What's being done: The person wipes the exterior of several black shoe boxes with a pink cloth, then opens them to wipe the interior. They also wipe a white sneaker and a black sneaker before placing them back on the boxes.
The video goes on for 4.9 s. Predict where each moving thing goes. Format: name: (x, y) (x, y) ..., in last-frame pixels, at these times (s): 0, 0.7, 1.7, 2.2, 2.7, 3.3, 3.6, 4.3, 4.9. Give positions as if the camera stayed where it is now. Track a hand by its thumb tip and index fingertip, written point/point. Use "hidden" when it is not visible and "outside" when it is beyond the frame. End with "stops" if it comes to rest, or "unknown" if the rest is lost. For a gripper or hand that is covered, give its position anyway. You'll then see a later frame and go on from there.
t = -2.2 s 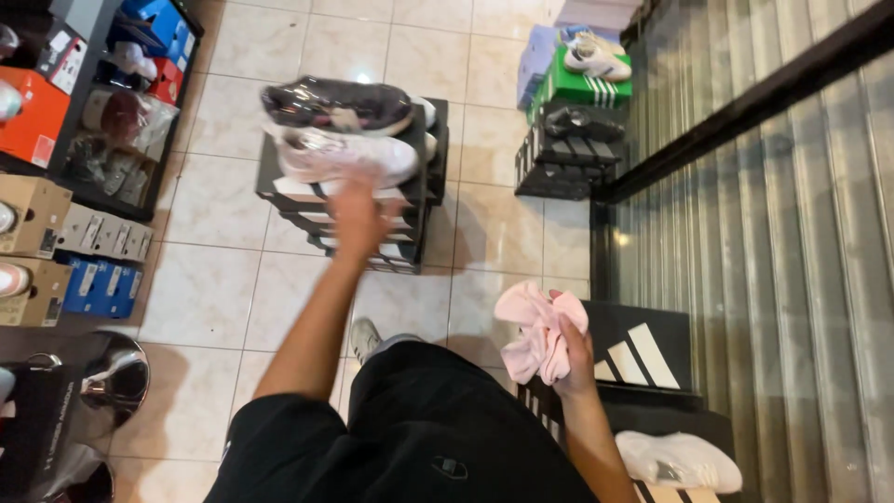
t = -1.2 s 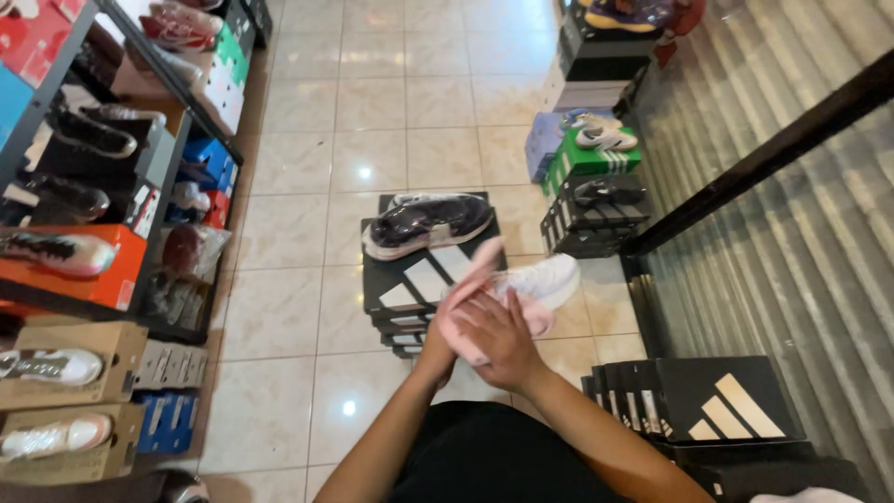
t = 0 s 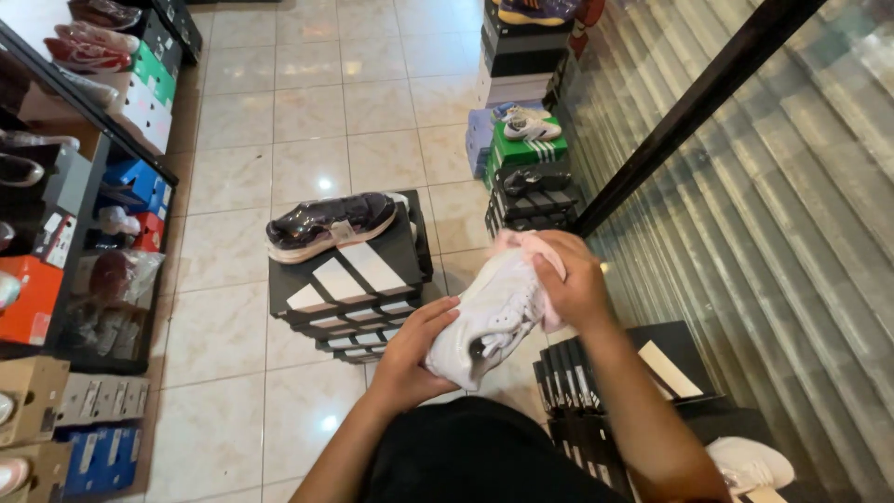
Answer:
pink cloth: (536, 260) (443, 286) (524, 334) (508, 330) (563, 289) (553, 295) (551, 292) (538, 306) (584, 262)
white plastic-wrapped sneaker: (492, 316) (510, 264) (484, 278) (482, 262) (499, 279) (497, 273) (494, 273) (489, 272) (498, 283)
left hand: (479, 368)/(459, 310) (446, 333)/(430, 290) (417, 310)/(429, 278) (439, 332)/(414, 283) (478, 354)/(443, 321) (474, 358)/(442, 320) (469, 345)/(429, 306) (429, 312)/(428, 292) (430, 296)/(454, 300)
right hand: (537, 262)/(532, 250) (434, 358)/(422, 336) (527, 324)/(525, 285) (544, 299)/(552, 253) (554, 263)/(570, 226) (549, 250)/(565, 219) (552, 255)/(568, 220) (523, 274)/(539, 251) (550, 251)/(587, 213)

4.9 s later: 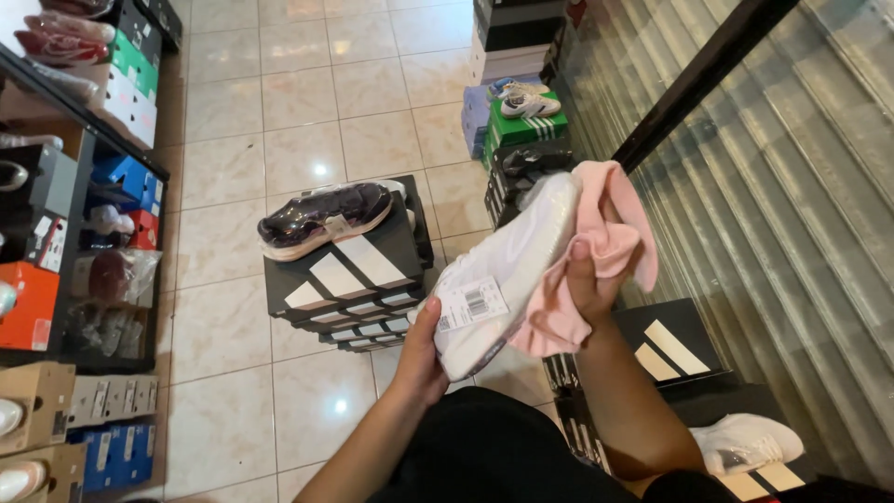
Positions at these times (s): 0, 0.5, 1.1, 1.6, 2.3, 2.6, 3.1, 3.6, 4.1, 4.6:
pink cloth: (594, 251) (543, 321) (534, 302) (535, 366) (603, 301) (527, 312) (596, 405) (657, 443) (629, 388) (643, 372)
white plastic-wrapped sneaker: (503, 277) (531, 261) (495, 314) (473, 272) (509, 289) (480, 280) (533, 328) (648, 369) (649, 340) (648, 347)
left hand: (432, 290)/(457, 291) (501, 370)/(474, 286) (461, 254)/(461, 236) (418, 250)/(401, 213) (521, 325)/(503, 259) (494, 303)/(472, 241) (517, 288)/(535, 243) (684, 354)/(674, 323) (649, 360)/(650, 326) (649, 355)/(654, 329)
right hand: (557, 241)/(596, 199) (591, 247)/(558, 219) (546, 275)/(537, 248) (546, 313)/(549, 293) (526, 318)/(541, 317) (495, 364)/(502, 349) (606, 344)/(568, 304) (683, 393)/(671, 371) (651, 364)/(638, 367) (664, 370)/(658, 383)

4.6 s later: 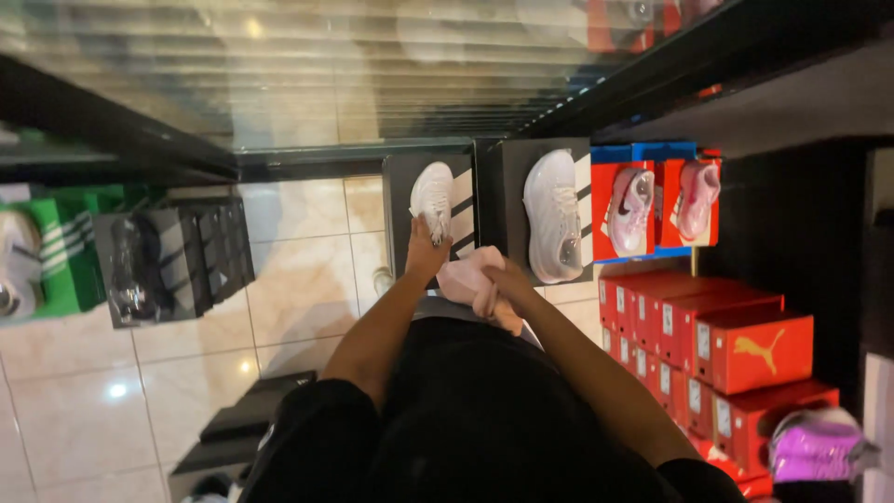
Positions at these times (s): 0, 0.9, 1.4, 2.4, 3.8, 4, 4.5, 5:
pink cloth: (475, 279) (503, 264) (495, 337) outside outside outside (360, 487) outside
left hand: (450, 238)/(419, 212) (467, 234)/(453, 212) (475, 332)/(456, 316) outside outside outside outside outside
right hand: (479, 266)/(485, 256) (504, 248)/(499, 241) (511, 374)/(488, 344) outside outside outside (331, 499)/(303, 459) outside

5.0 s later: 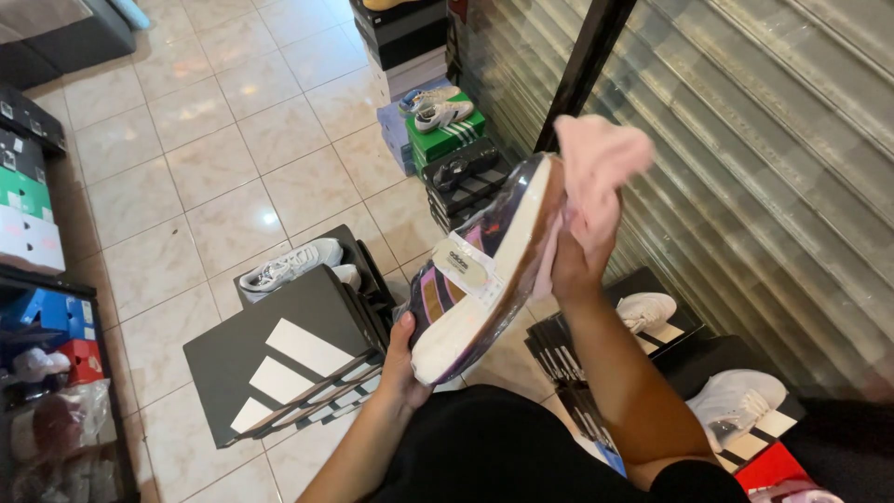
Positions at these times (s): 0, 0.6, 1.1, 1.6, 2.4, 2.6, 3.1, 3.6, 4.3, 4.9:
pink cloth: (598, 175) (550, 195) (552, 264) (479, 412) (523, 306) (509, 284) (507, 356) (605, 402) (678, 360) (613, 359)
black sneaker with purple stripes: (482, 272) (468, 259) (487, 224) (470, 307) (446, 306) (460, 326) (409, 319) (546, 336) (633, 327) (610, 273)
left hand: (403, 310)/(434, 308) (402, 295)/(455, 293) (467, 319)/(421, 286) (379, 282)/(410, 248) (500, 362)/(395, 269) (490, 389)/(425, 279) (338, 343)/(333, 250) (485, 315)/(470, 268) (639, 405)/(619, 314) (596, 300)/(602, 261)
right hand: (560, 220)/(578, 197) (510, 235)/(528, 198) (510, 311)/(525, 243) (529, 239)/(528, 230) (520, 317)/(541, 286) (489, 310)/(501, 266) (493, 319)/(489, 333) (567, 349)/(560, 349) (662, 320)/(657, 312) (617, 338)/(633, 339)

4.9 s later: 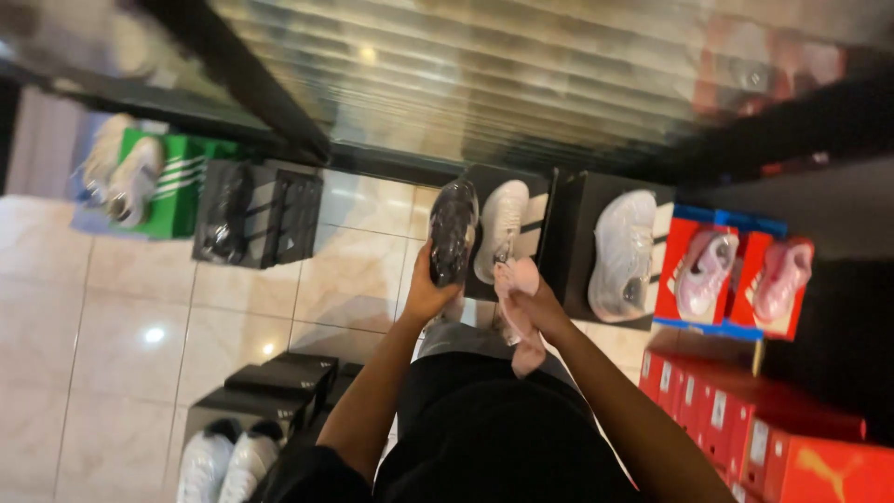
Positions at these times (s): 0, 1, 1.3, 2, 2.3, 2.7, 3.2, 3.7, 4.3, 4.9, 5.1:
pink cloth: (520, 307) (509, 290) (518, 295) (400, 482) outside outside outside outside outside outside outside
black sneaker with purple stripes: (451, 233) (468, 221) (466, 226) (467, 235) stops
left hand: (464, 290)/(434, 240) (472, 270)/(447, 230) (470, 290)/(457, 268) outside outside outside outside outside outside outside outside
right hand: (508, 292)/(519, 266) (503, 275)/(521, 254) (510, 282)/(515, 256) (404, 467)/(372, 453) outside outside outside outside outside outside outside

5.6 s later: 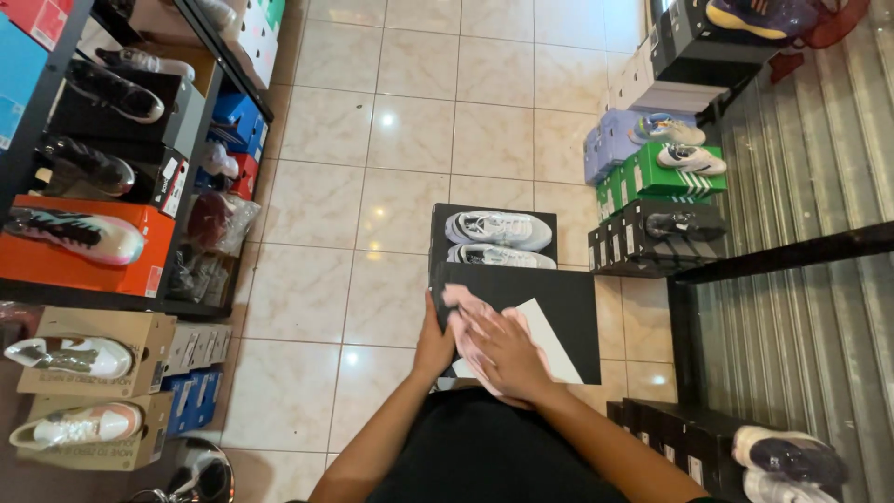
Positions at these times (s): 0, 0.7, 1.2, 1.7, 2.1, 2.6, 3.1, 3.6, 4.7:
pink cloth: (478, 333) (568, 312) (587, 382) (565, 387) (529, 386) (443, 420) (453, 316) (434, 360) (450, 248)
black Adidas shoe box: (522, 324) (509, 313) (509, 315) (514, 319) (509, 322) (507, 323) (519, 315) (519, 320) (521, 297)
left hand: (454, 316)/(428, 288) (457, 309)/(432, 284) (448, 314)/(422, 291) (483, 285)/(485, 256) (481, 290)/(482, 260) (480, 286)/(481, 256) (455, 330)/(447, 308) (426, 344)/(423, 322) (421, 222)/(432, 197)
right hand: (484, 352)/(469, 322) (567, 319)/(569, 294) (578, 358)/(570, 348) (589, 366)/(583, 363) (558, 390)/(543, 374) (468, 418)/(460, 420) (526, 373)/(511, 342) (544, 309)/(554, 270) (643, 259)/(619, 250)

